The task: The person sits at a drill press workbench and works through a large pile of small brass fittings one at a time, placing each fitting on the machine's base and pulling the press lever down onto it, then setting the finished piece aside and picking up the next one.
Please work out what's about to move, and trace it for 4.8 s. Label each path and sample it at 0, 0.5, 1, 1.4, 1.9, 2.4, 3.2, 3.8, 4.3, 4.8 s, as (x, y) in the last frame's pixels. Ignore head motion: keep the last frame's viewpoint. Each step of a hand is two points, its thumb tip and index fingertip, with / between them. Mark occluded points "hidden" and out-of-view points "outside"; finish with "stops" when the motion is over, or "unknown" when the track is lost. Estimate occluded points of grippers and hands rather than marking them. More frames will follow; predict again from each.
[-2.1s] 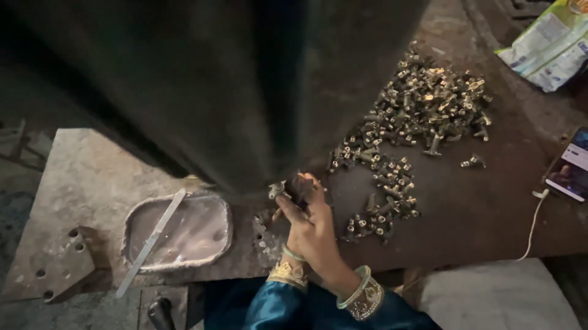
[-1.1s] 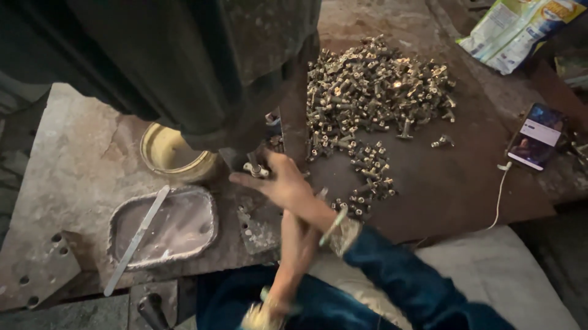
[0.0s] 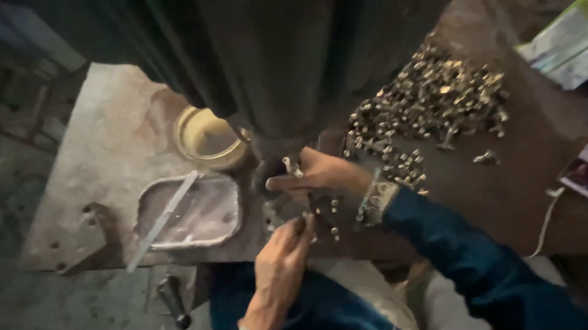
small brass fitting: (293, 167) (292, 160) (297, 161) (302, 169) (301, 173) (294, 170) (299, 173) (311, 201) (191, 138) hidden
small brass fitting: (309, 225) (290, 219) (290, 219) (290, 219) (290, 219) (284, 222) (249, 218) (272, 218) (206, 208) (291, 176)
dark rag: hidden (277, 155) (279, 149) (287, 154) (285, 153) (278, 151) (284, 156) (300, 198) (293, 209) (315, 178)
left hand: (306, 237)/(313, 211) (330, 206)/(329, 205) (330, 242)/(332, 229) (217, 234)/(220, 223) (232, 236)/(232, 227) (279, 246)/(273, 236) (254, 224)/(242, 201) (279, 217)/(278, 200) (228, 194)/(215, 177) (290, 192)/(283, 173)
right hand: (273, 179)/(269, 171) (266, 178)/(290, 183) (262, 165)/(275, 171) (274, 155)/(287, 171) (276, 160)/(292, 173) (265, 158)/(273, 161) (273, 162)/(277, 158) (301, 201)/(301, 185) (306, 227)/(304, 213) (305, 189)/(300, 170)

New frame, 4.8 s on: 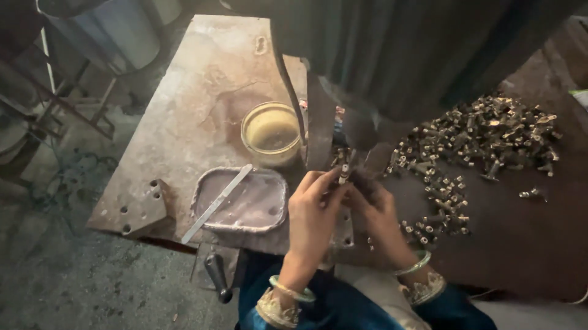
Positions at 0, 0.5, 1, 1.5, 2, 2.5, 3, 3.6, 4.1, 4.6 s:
small brass fitting: (344, 174) (349, 172) (346, 167) (346, 169) (347, 157) (349, 160) (354, 173) (358, 173) (350, 169) (350, 170)
small brass fitting: hidden hidden hidden (371, 258) (359, 215) (330, 224) (330, 224) (330, 224) (330, 224) (336, 223)
dark rag: (362, 182) (365, 183) (363, 174) (352, 164) (335, 158) (336, 156) (344, 160) (344, 157) (339, 153) (339, 152)
left hand: (346, 186)/(342, 168) (349, 181)/(347, 164) (382, 239)/(381, 229) (369, 252)/(371, 249) (348, 243)/(360, 220) (363, 225)/(368, 211) (335, 239)/(335, 231) (269, 216)/(271, 208) (315, 253)/(312, 247) (325, 230)/(315, 217)
right hand: (352, 190)/(348, 173) (351, 186)/(347, 171) (349, 178)/(344, 172) (330, 178)/(341, 156) (328, 184)/(338, 179) (325, 182)/(343, 186) (326, 168)/(331, 167) (333, 165)/(342, 167) (328, 158)/(336, 159) (327, 159)/(335, 159)

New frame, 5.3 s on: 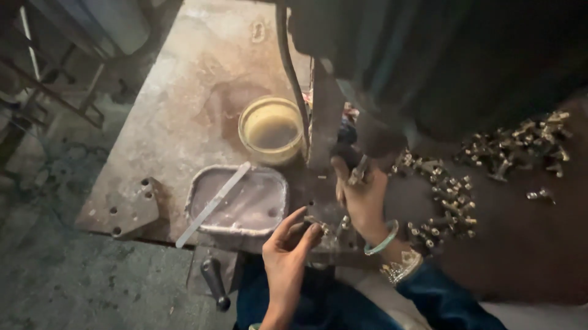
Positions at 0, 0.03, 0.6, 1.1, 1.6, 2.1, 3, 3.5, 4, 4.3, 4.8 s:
small brass fitting: (356, 175) (358, 178) (364, 180) (277, 124) hidden hidden hidden hidden hidden hidden hidden
small brass fitting: (319, 226) (318, 221) hidden hidden (350, 174) (353, 169) (343, 166) (345, 166) (349, 164) stops
small brass fitting: hidden hidden hidden hidden hidden hidden hidden (385, 236) (373, 221) (364, 225) hidden
dark rag: (345, 156) (347, 157) (355, 170) (339, 206) (365, 181) (369, 175) (361, 166) (365, 159) stops
left hand: (316, 227)/(307, 205) (317, 224)/(308, 202) (329, 208)/(331, 187) (288, 145)/(279, 126) (359, 184)/(351, 166) (372, 247)/(378, 225) (400, 222)/(407, 200) (380, 246)/(384, 226) (361, 241)/(374, 219) (348, 237)/(365, 211) (329, 230)/(327, 203)
right hand: (335, 162)/(341, 165) (335, 163)/(341, 163) (349, 193)/(352, 176) (362, 228)/(350, 214) (349, 194)/(344, 175) (353, 179)/(348, 173) (349, 178)/(350, 169) (357, 176)/(345, 163) (359, 175)/(348, 163) stops

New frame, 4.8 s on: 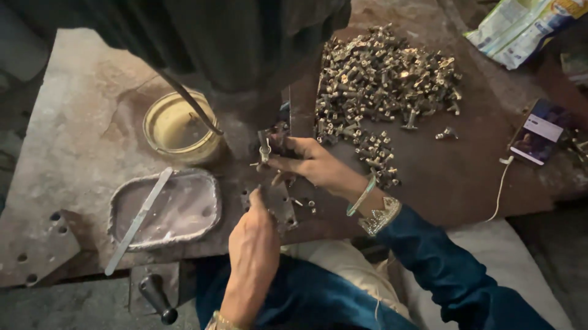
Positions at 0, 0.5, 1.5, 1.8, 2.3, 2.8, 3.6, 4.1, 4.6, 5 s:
small brass fitting: (264, 153) (261, 156) (268, 160) (264, 162) (265, 160) (264, 162) (270, 169) hidden hidden hidden
small brass fitting: hidden hidden (263, 214) (263, 214) (263, 214) (263, 214) (258, 214) (255, 215) (272, 181) (265, 156)
dark rag: (279, 145) (277, 148) (284, 161) (280, 161) (282, 161) (282, 161) (299, 177) (299, 223) (294, 177) (286, 162)
left hand: (265, 225)/(257, 198) (290, 208)/(287, 197) (200, 232)/(202, 219) (231, 240)/(231, 233) (267, 238)/(260, 229) (255, 213)/(251, 200) (246, 202)/(238, 174) (254, 219)/(250, 209) (271, 202)/(263, 185) (261, 196)/(261, 181)
right hand: (273, 163)/(260, 151) (271, 163)/(260, 151) (272, 176)/(265, 168) (271, 174)/(263, 167) (273, 169)/(263, 159) (271, 173)/(264, 166) (288, 188)/(276, 174) (300, 242)/(291, 225) (286, 194)/(280, 176) (270, 172)/(265, 168)

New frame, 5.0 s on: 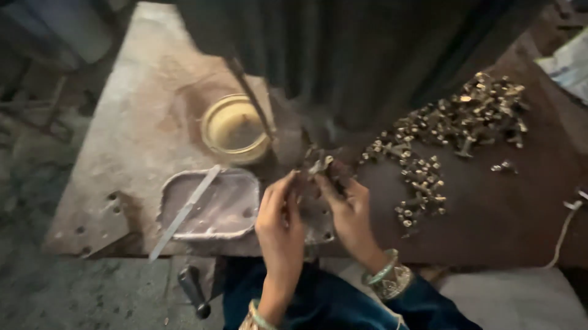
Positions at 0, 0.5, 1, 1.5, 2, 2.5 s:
small brass fitting: (321, 165) (314, 173) (311, 173) (315, 174) (311, 173) (317, 174)
small brass fitting: hidden hidden (336, 242) (322, 222) (306, 226) (306, 226)
dark rag: (338, 174) (329, 170) (324, 163) (330, 164) (327, 165) (336, 177)
left hand: (310, 203)/(312, 190) (404, 242)/(412, 226) (341, 254)/(342, 240) (318, 234)/(322, 212) (344, 225)/(346, 211) (235, 232)/(240, 221)
right hand: (321, 181)/(317, 176) (319, 185)/(315, 177) (321, 180)/(308, 163) (324, 177)/(310, 165) (319, 184)/(306, 164) (321, 184)/(312, 173)

